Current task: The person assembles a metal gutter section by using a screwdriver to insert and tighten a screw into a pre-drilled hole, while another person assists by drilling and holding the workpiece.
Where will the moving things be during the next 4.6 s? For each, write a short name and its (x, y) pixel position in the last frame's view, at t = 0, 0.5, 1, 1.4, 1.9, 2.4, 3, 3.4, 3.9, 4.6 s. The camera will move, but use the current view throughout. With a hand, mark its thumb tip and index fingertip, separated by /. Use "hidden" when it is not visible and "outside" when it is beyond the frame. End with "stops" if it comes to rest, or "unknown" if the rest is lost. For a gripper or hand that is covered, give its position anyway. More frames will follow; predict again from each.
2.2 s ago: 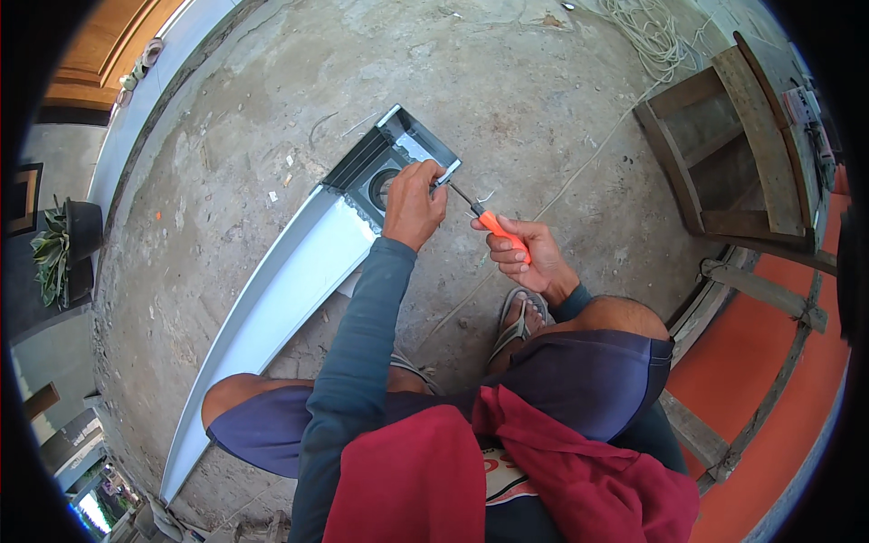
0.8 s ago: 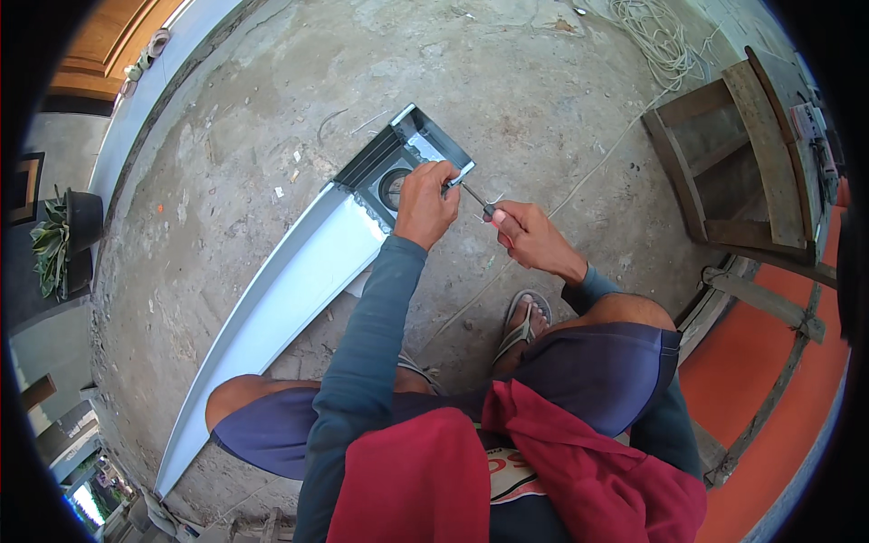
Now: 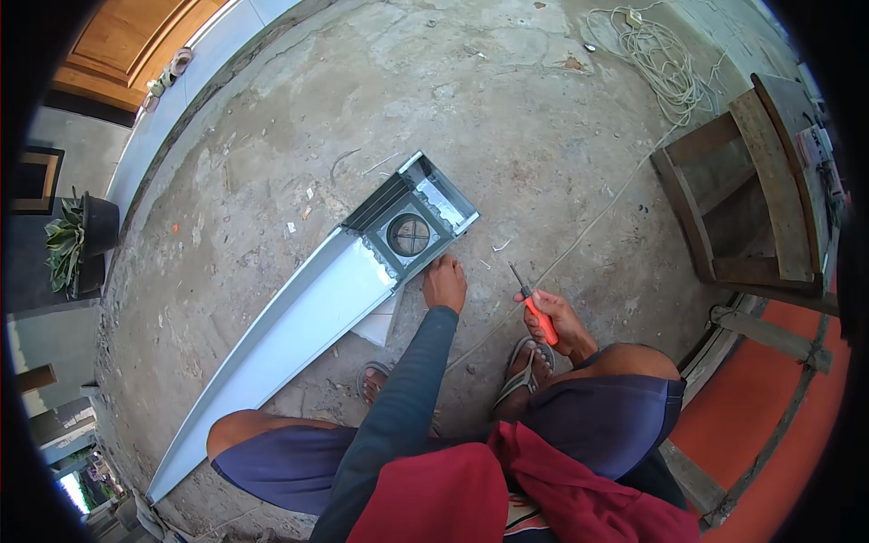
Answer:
orange-handled screwdriver: (534, 307) (553, 290) (564, 157) (375, 239) (71, 216) (178, 15) outside (318, 73) (355, 139) (343, 162)
small metal screw: hidden hidden (435, 154) (329, 245) (125, 300) (173, 73) outside (377, 106) (399, 168) (371, 200)
left hand: (460, 265)/(456, 264) (500, 276)/(499, 274) (436, 164)/(443, 159) (326, 246)/(337, 241) (125, 308)/(131, 294) (171, 77)/(176, 71) outside/(310, 9) (375, 97)/(366, 106) (385, 149)/(380, 164) (384, 169)/(392, 192)
right hand: (538, 291)/(519, 298) (550, 296)/(541, 284) (573, 178)/(565, 147) (387, 267)/(376, 213) (53, 222)/(77, 197) outside/(176, 16) outside (306, 54)/(313, 79) (341, 128)/(349, 147) (334, 149)/(343, 170)

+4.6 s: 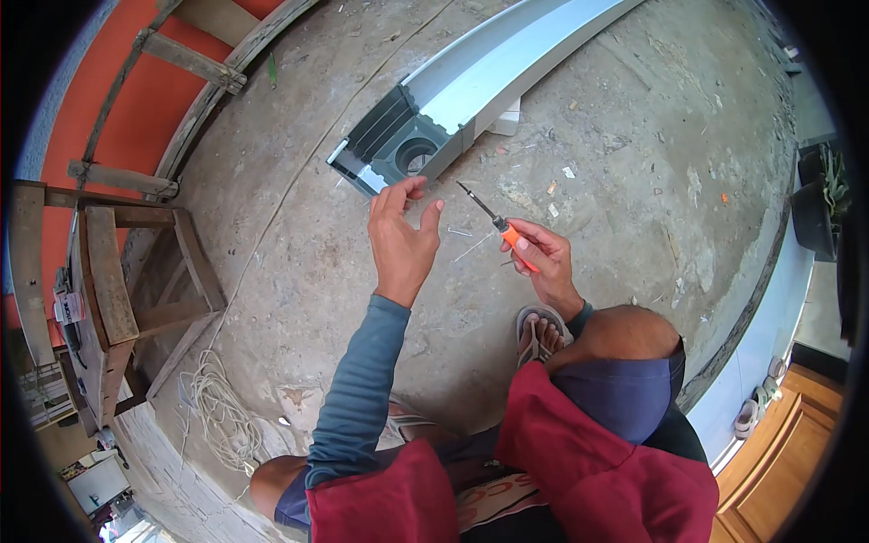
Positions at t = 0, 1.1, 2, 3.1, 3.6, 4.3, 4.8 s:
orange-handled screwdriver: (505, 229) (524, 183) (500, 209) (461, 237) stops
long gutter section with dark outlet end: (492, 71) (493, 66) (479, 80) (467, 95) stops
small metal screw: (460, 185) (489, 141) (455, 175) (410, 203) stops
left hand: (443, 210)/(428, 183) (466, 138)/(458, 131) (396, 227)/(385, 202) (406, 207)/(394, 202) (405, 209)/(391, 203) (406, 206)/(398, 197) (405, 209)/(399, 198)
right hand: (518, 242)/(507, 223) (536, 195)/(532, 178) (509, 220)/(505, 203) (472, 247)/(470, 229) (471, 247)/(470, 230) (468, 249)/(466, 232) (472, 243)/(466, 235)

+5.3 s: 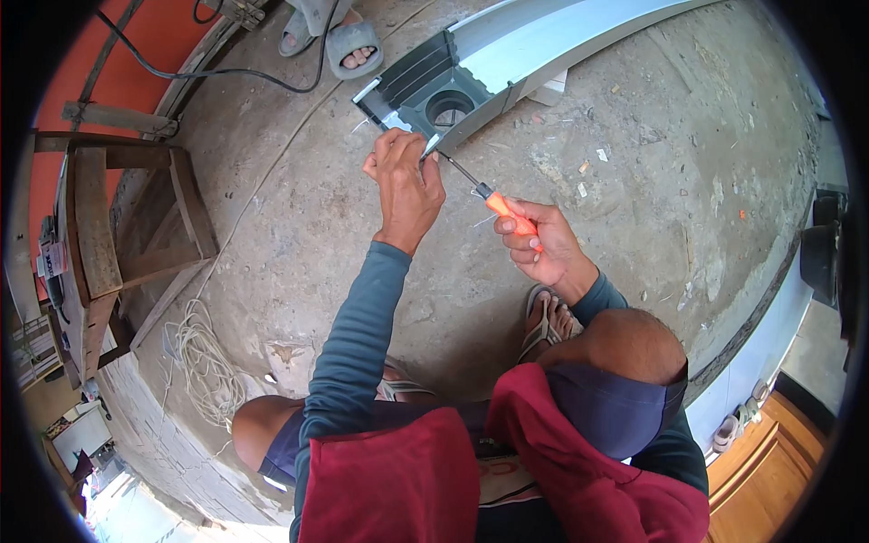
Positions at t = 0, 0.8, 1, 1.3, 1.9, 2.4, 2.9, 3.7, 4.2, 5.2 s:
left hand: (432, 158)/(428, 146) (431, 159)/(426, 149) (433, 158)/(428, 146) (432, 156)/(429, 144) (433, 155)/(429, 145) (442, 168)/(457, 153) (430, 160)/(436, 140) (429, 157)/(429, 141) (428, 158)/(430, 143) (438, 165)/(455, 162)

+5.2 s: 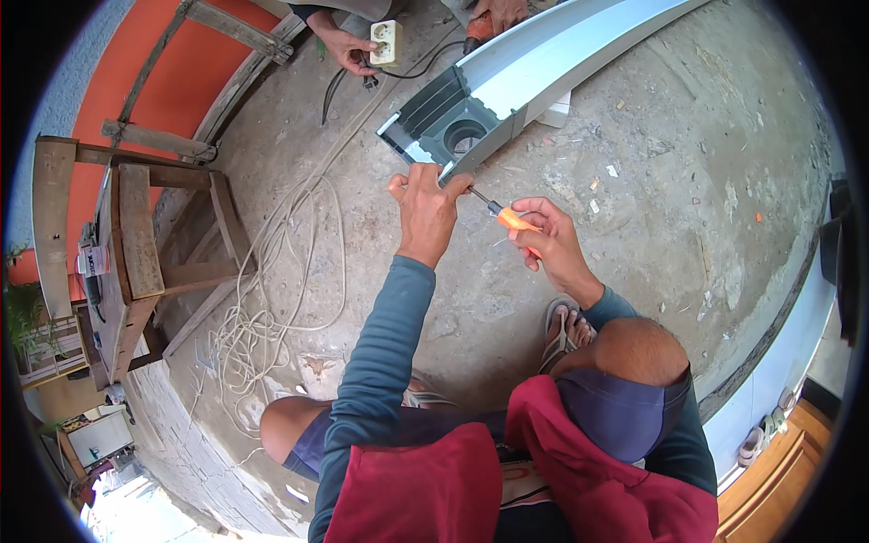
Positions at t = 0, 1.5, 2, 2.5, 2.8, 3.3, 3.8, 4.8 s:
left hand: (453, 189)/(468, 185) (435, 163)/(433, 125) (447, 184)/(443, 173) (447, 180)/(442, 166) (461, 195)/(459, 177) (443, 186)/(452, 167) (455, 186)/(460, 171) (443, 181)/(438, 171)

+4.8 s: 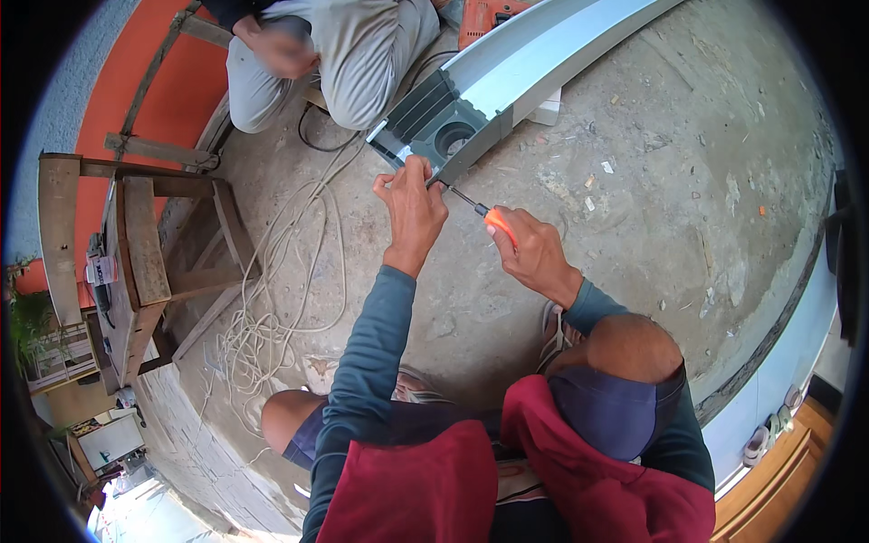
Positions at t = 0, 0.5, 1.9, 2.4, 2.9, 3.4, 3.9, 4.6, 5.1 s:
left hand: (435, 185)/(429, 176) (439, 184)/(428, 172) (436, 189)/(423, 178) (438, 189)/(426, 180) (453, 200)/(462, 187) (433, 187)/(429, 175) stops
right hand: (498, 219)/(493, 219) (501, 215)/(496, 200) (494, 216)/(481, 217) (498, 212)/(479, 227) (498, 228)/(499, 211) (499, 217)/(491, 220) (503, 210)/(485, 221) (499, 218)/(493, 212) (497, 209)/(497, 199)

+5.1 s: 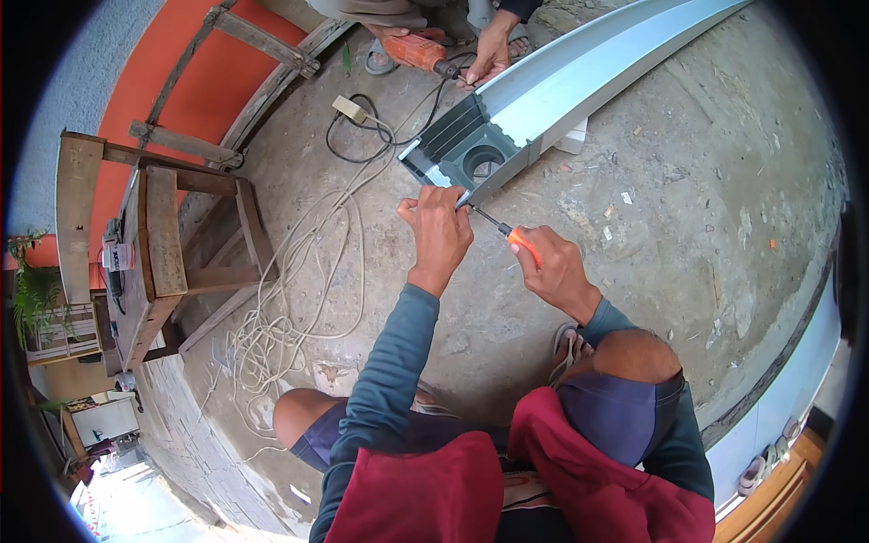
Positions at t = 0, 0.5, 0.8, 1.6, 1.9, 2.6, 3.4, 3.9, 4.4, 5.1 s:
orange-handled screwdriver: (511, 233) (510, 236) (508, 242) (505, 231) (513, 237) (512, 235) (514, 235) (517, 235) (550, 251) (597, 183)
long gutter section with dark outlet end: (549, 90) (553, 91) (554, 94) (548, 91) (550, 91) (551, 92) (560, 91) (551, 91) (531, 89) (537, 72)
left hand: (466, 209)/(463, 194) (464, 211)/(464, 196) (462, 211)/(462, 196) (469, 213)/(463, 195) (469, 211)/(465, 196) (467, 214)/(464, 196) (468, 208)/(467, 191) (468, 210)/(471, 195) (429, 180)/(418, 157) (235, 244)/(225, 229)
right hand: (523, 234)/(523, 225) (517, 242)/(517, 235) (517, 240)/(515, 232) (518, 236)/(516, 227) (529, 229)/(516, 235) (522, 239)/(517, 236) (523, 236)/(511, 240) (520, 241)/(519, 233) (554, 251)/(543, 247) (600, 191)/(607, 189)

